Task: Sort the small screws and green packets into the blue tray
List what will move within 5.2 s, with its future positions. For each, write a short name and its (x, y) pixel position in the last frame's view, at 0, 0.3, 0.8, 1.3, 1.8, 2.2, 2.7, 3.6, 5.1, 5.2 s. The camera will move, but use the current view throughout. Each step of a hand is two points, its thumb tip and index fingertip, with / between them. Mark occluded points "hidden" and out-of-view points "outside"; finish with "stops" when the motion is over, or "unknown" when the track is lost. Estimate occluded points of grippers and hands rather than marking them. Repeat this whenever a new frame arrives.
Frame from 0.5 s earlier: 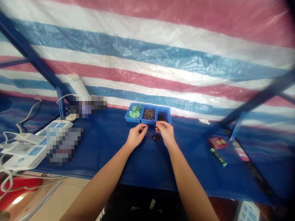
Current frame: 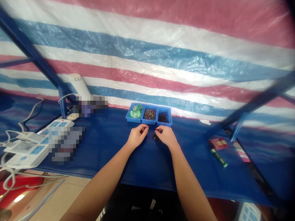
small black screw: hidden hidden (154, 125) (151, 126) (150, 126) stops
right hand: (156, 131)/(155, 131) (157, 133)/(155, 133) (156, 130)/(154, 126) (151, 128)/(152, 125) (151, 127)/(150, 126) (150, 128)/(149, 127) stops

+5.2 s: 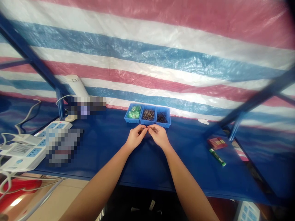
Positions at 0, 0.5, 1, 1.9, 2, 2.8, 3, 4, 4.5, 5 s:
left hand: (147, 130)/(147, 130) (147, 131)/(147, 129) (147, 130)/(146, 127) (147, 130)/(147, 130) (147, 130)/(147, 130) (143, 129)/(146, 128) (141, 127)/(143, 127) (147, 130)/(148, 129) stops
right hand: (149, 129)/(147, 128) (148, 129)/(148, 130) (151, 126)/(150, 126) (155, 132)/(155, 134) (155, 133)/(155, 135) (144, 141)/(144, 138) (138, 148)/(139, 141) (149, 128)/(149, 129) stops

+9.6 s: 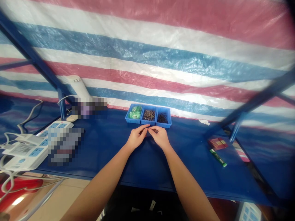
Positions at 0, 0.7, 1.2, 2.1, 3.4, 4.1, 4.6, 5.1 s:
small black screw: (148, 127) (154, 124) hidden hidden hidden hidden hidden hidden
right hand: (149, 129)/(148, 130) (155, 125)/(154, 124) (152, 131)/(151, 130) (154, 132)/(155, 135) (151, 128)/(149, 127) stops

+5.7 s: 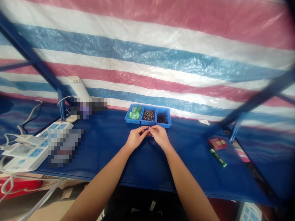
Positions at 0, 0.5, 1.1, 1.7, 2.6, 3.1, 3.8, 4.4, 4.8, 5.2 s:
small black screw: (149, 128) (149, 128) (155, 124) (157, 123) hidden hidden hidden hidden hidden hidden
right hand: (150, 128)/(149, 130) (150, 128)/(149, 130) (155, 124)/(154, 125) (159, 125)/(157, 124) (152, 131)/(150, 127) (150, 130)/(150, 127) (150, 130)/(149, 128) (148, 131)/(147, 129) stops

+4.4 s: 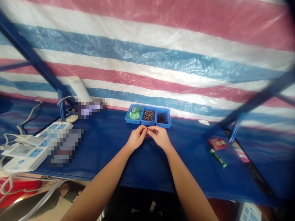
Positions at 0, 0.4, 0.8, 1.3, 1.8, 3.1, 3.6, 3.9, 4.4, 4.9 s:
left hand: (147, 129)/(147, 132) (146, 130)/(147, 131) (146, 129)/(146, 133) (146, 129)/(145, 136) (146, 129)/(145, 136) (148, 131)/(149, 130) (147, 130)/(148, 130) (146, 129)/(146, 133) (145, 128)/(144, 135) (146, 129)/(144, 137)
right hand: (148, 132)/(147, 129) (148, 132)/(147, 129) (148, 132)/(146, 130) (149, 130)/(149, 129) (152, 127)/(154, 119) (150, 129)/(149, 129) (150, 129)/(148, 127) (148, 131)/(146, 129) stops

